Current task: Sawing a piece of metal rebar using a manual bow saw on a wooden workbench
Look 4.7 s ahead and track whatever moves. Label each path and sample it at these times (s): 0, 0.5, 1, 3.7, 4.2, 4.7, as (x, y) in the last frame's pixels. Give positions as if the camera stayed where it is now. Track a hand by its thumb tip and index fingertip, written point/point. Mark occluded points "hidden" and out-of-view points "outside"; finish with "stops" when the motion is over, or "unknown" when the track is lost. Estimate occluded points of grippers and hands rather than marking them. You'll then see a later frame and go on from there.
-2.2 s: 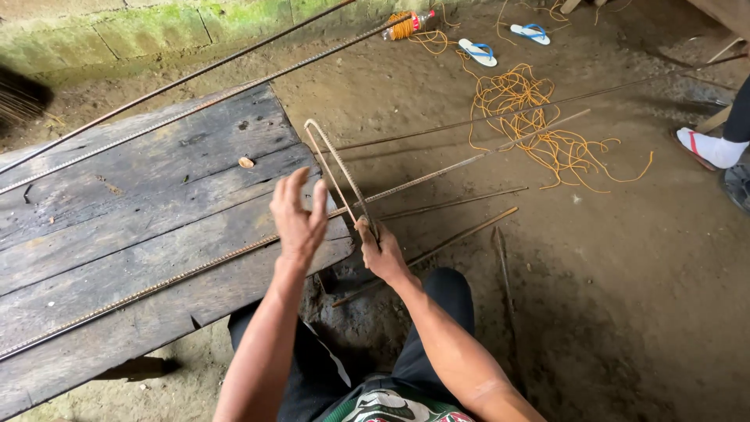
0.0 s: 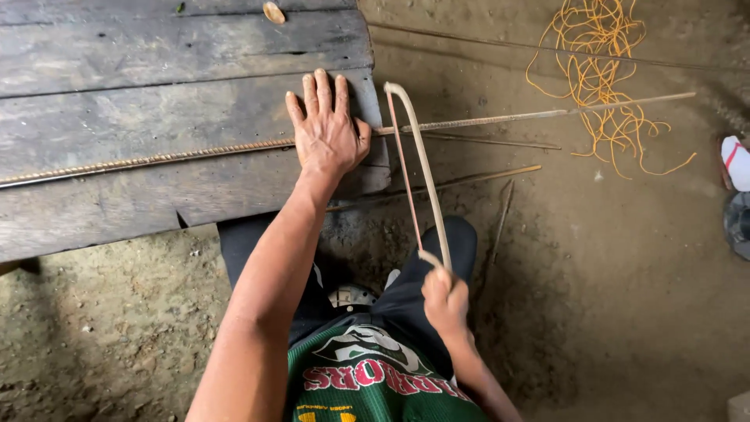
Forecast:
metal-framed bow saw: (427, 182) (413, 106) (408, 120) (434, 196) (423, 156) (413, 88)
left hand: (361, 125)/(339, 76) (356, 125)/(335, 76) (359, 110)/(323, 61) (290, 83)/(261, 54) (289, 84)/(258, 51) (288, 81)/(257, 49)
right hand: (435, 268)/(428, 258) (428, 203)/(425, 192) (417, 211)/(419, 214) (439, 292)/(439, 302) (426, 256)/(431, 258) (423, 192)/(421, 189)

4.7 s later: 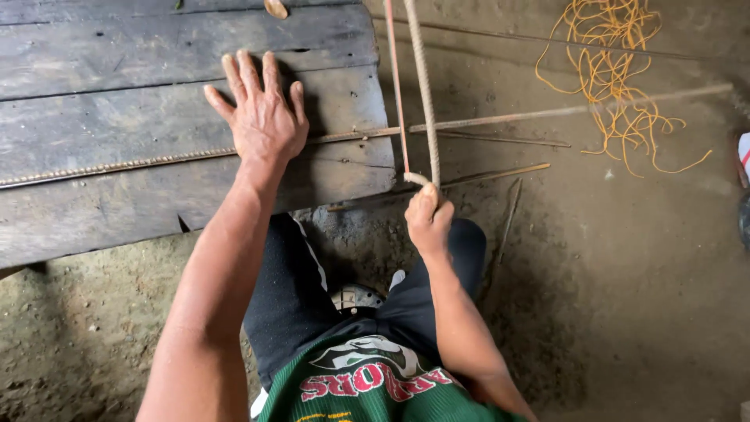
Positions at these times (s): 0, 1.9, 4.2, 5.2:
metal-framed bow saw: (424, 89) (433, 109) (434, 191) (430, 132)
left hand: (296, 83)/(264, 49) (296, 83)/(268, 46) (296, 84)/(270, 45) (338, 139)/(317, 130)
right hand: (433, 196)/(431, 192) (451, 223)/(448, 227) (434, 288)/(441, 293) (445, 235)/(440, 235)

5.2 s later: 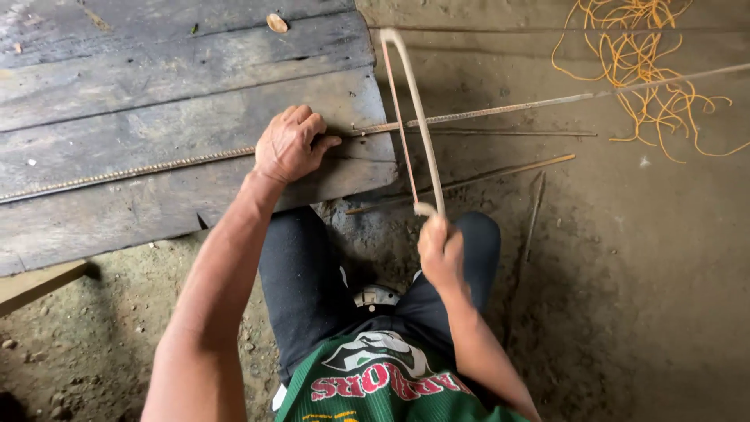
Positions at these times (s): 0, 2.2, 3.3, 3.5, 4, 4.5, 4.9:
metal-framed bow saw: (423, 129) (423, 104) (422, 128) (402, 120) (418, 122) (405, 120) (416, 119)
left hand: (337, 143)/(316, 136) (335, 142)/(310, 134) (336, 136)/(328, 112) (331, 146)/(332, 133) (328, 137)/(324, 131) (326, 117)/(312, 93) (337, 141)/(327, 108)
right hand: (444, 229)/(441, 230) (417, 194)/(408, 221) (439, 201)/(419, 213) (411, 211)/(401, 220) (433, 202)/(417, 216) (420, 202)/(413, 225) (428, 203)/(415, 230)

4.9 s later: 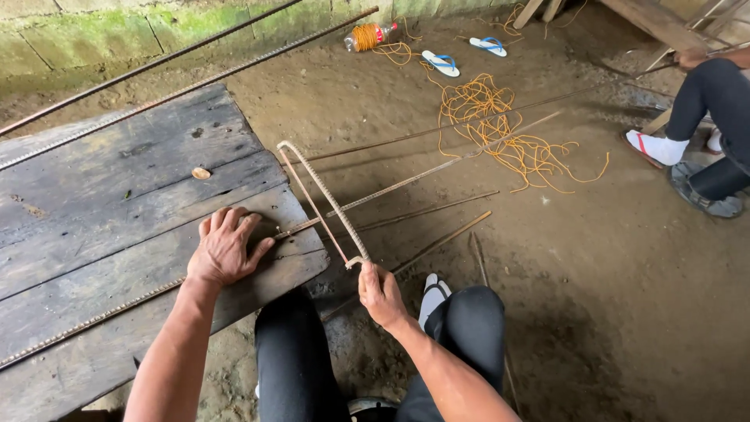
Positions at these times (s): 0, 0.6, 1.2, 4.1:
metal-framed bow saw: (330, 203) (341, 220) (320, 192) (381, 259)
left hand: (270, 241)/(257, 218) (273, 239)/(262, 238) (269, 241)/(257, 241) (272, 237)/(261, 245)
right hand: (364, 267)/(362, 297) (385, 298)/(387, 291) (360, 269)/(355, 253) (423, 342)/(430, 351)

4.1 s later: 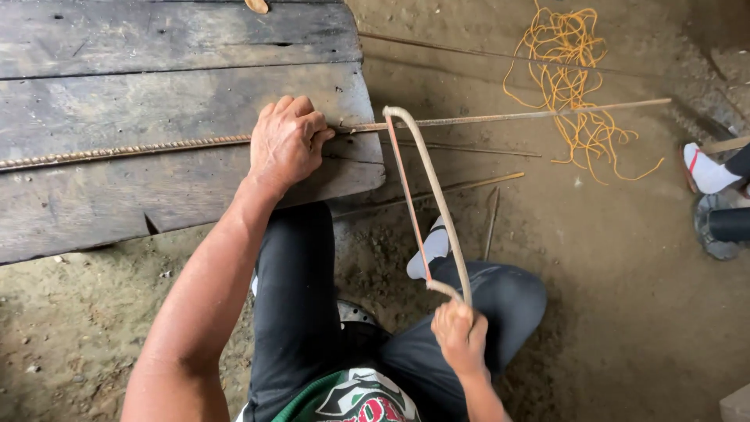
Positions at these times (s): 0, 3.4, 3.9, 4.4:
metal-framed bow saw: (436, 202) (432, 201) (430, 161) (409, 66)
right hand: (451, 303)/(452, 310) (442, 294)/(437, 306) (445, 254)/(428, 252) (419, 151)/(409, 177)

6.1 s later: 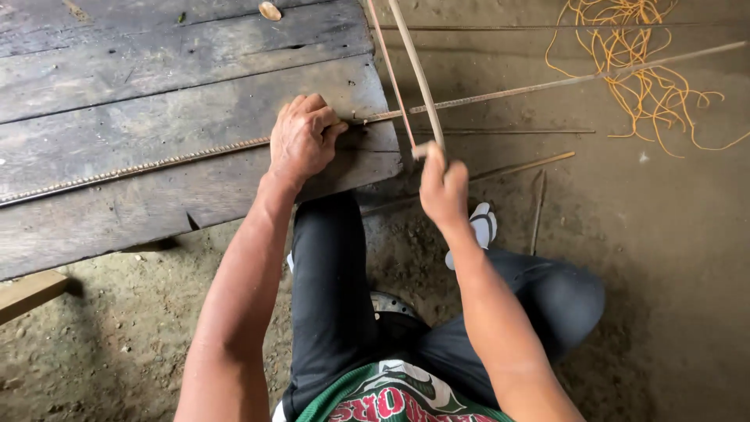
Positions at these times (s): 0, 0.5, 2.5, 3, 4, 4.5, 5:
metal-framed bow saw: (415, 68) (446, 144) (451, 145) (417, 46) (403, 43) (412, 59) (429, 86)
left hand: (347, 129)/(332, 132) (348, 130)/(333, 134) (345, 127)/(330, 128) (348, 129)/(333, 129) (412, 145)/(418, 109) outside outside
right hand: (434, 162)/(430, 190) (454, 255)/(463, 259) (473, 250)/(477, 260) (432, 133)/(421, 167) (417, 149)/(409, 177) (434, 154)/(416, 170) (435, 155)/(424, 179)

